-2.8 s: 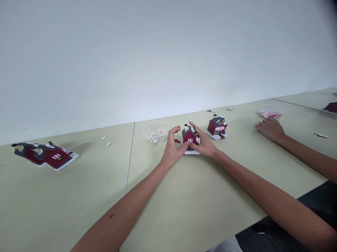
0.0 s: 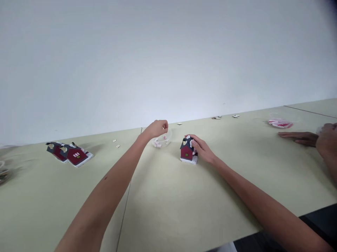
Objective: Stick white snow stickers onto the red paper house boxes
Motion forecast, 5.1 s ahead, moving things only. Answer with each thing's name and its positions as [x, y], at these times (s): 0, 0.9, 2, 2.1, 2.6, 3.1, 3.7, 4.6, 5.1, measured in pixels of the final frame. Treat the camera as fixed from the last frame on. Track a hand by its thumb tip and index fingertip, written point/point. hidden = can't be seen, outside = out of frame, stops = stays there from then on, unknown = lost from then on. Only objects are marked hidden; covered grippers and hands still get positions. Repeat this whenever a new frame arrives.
red paper house box: [188, 150] [182, 150] [181, 151] [180, 152] [181, 153] [180, 158] [152, 168] [39, 181] [39, 181]
red and white striped sticker: hidden [173, 153] [174, 155] [174, 155] [178, 155] [181, 163] [157, 173] [39, 180] [39, 180]
left hand: [166, 131]/[168, 131] [179, 156]/[174, 154] [179, 157]/[173, 161] [180, 157]/[174, 163] [178, 155]/[173, 157] [183, 168]/[178, 145] [156, 176]/[158, 156] unknown
right hand: [192, 141]/[186, 139] [179, 159]/[183, 135] [178, 160]/[182, 136] [178, 161]/[182, 136] [180, 158]/[182, 136] [181, 168]/[178, 141] [175, 171]/[168, 153] [179, 158]/[177, 152] [175, 160]/[183, 166]

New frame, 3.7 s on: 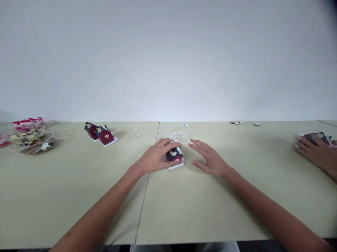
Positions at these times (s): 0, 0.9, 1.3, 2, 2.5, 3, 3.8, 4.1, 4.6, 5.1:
red paper house box: [174, 155] [84, 149] [84, 149] hidden hidden hidden hidden hidden hidden hidden
small white and brown cutout: [186, 125] [186, 125] [186, 125] [195, 131] [205, 137] [204, 143] [206, 143] [225, 130] [202, 125] [186, 121]
red and white striped sticker: [178, 160] [83, 149] [83, 149] hidden hidden hidden hidden hidden hidden hidden
right hand: [193, 162]/[189, 145] [197, 152]/[194, 147] [193, 153]/[199, 160] [193, 150]/[198, 155] [206, 142]/[205, 150] [205, 144]/[208, 150] [206, 142]/[208, 147] [225, 130]/[226, 134] [209, 137]/[209, 135] [235, 132]/[235, 126]

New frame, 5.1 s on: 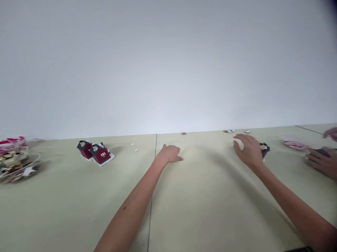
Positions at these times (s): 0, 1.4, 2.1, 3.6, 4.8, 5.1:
red paper house box: [263, 150] [205, 153] [205, 152] [207, 153] [205, 157] [205, 157]
red and white striped sticker: hidden hidden [194, 163] [202, 168] [195, 163] [194, 162]
left hand: [182, 160]/[177, 158] [184, 156]/[176, 157] [194, 145]/[195, 149] [205, 170]/[207, 171] [197, 161]/[195, 162] [196, 160]/[193, 161]
right hand: [232, 143]/[232, 137] [204, 156]/[205, 145] [202, 158]/[205, 143] [204, 159]/[205, 144] [197, 166]/[202, 147] [198, 165]/[201, 147]

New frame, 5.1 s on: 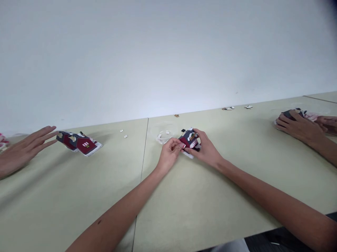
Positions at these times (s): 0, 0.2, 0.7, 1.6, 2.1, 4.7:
red paper house box: [190, 141] [190, 141] [190, 143] [190, 140] [191, 144] [35, 156]
left hand: [185, 144]/[182, 145] [185, 144]/[181, 145] [179, 145]/[178, 151] [128, 127]/[125, 127] [171, 133]/[171, 131] [65, 154]/[51, 145]
right hand: [187, 149]/[192, 129] [187, 149]/[192, 129] [187, 147]/[194, 130] [187, 145]/[193, 129] [190, 147]/[193, 129] [185, 164]/[178, 144]

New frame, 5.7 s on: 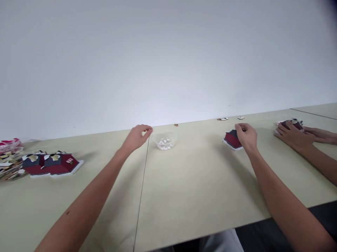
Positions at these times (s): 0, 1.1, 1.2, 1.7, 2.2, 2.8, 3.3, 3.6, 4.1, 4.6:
red paper house box: [233, 139] [193, 142] [191, 143] [189, 144] [188, 144] [187, 145] [187, 144] [187, 144] [187, 144] [186, 148]
red and white striped sticker: [151, 130] [188, 144] [184, 148] [182, 146] [181, 147] [183, 147] [183, 148] [183, 147] [184, 147] [189, 153]
left hand: [151, 130]/[152, 130] [189, 147]/[189, 147] [189, 150]/[189, 152] [185, 149]/[184, 147] [185, 149]/[183, 148] [186, 150]/[183, 151] [184, 148]/[184, 149] [184, 147]/[184, 149] [185, 148]/[183, 148] [191, 158]/[189, 140]
right hand: [236, 125]/[236, 126] [191, 146]/[192, 130] [189, 147]/[190, 132] [187, 150]/[191, 130] [186, 151]/[189, 131] [186, 152]/[188, 131] [186, 151]/[189, 131] [186, 150]/[189, 131] [187, 150]/[190, 131] [191, 158]/[189, 134]

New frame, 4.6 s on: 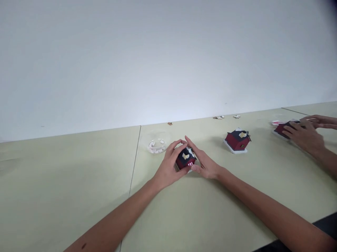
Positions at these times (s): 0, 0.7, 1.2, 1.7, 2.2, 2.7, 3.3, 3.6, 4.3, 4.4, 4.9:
red paper house box: [186, 159] [129, 170] [76, 175] [21, 179] stops
red paper house box: [237, 141] [237, 141] [233, 140] [208, 144] [203, 145] [197, 145] [192, 149] [191, 150] stops
red and white striped sticker: [190, 165] [134, 160] [103, 163] [68, 166] [27, 169] stops
red and white striped sticker: hidden hidden hidden hidden hidden [179, 139] [182, 152] [183, 153] [183, 155] [184, 155] [187, 154]
left hand: [189, 168]/[188, 146] [134, 161]/[123, 146] unknown
right hand: [191, 169]/[187, 138] [259, 123]/[256, 117] [243, 127]/[232, 125] [212, 136]/[206, 131] [206, 140]/[201, 132] [194, 151]/[199, 129] [188, 159]/[194, 131] [187, 161]/[192, 132] [184, 161]/[191, 133] [184, 161]/[190, 134] [187, 159]/[191, 134]

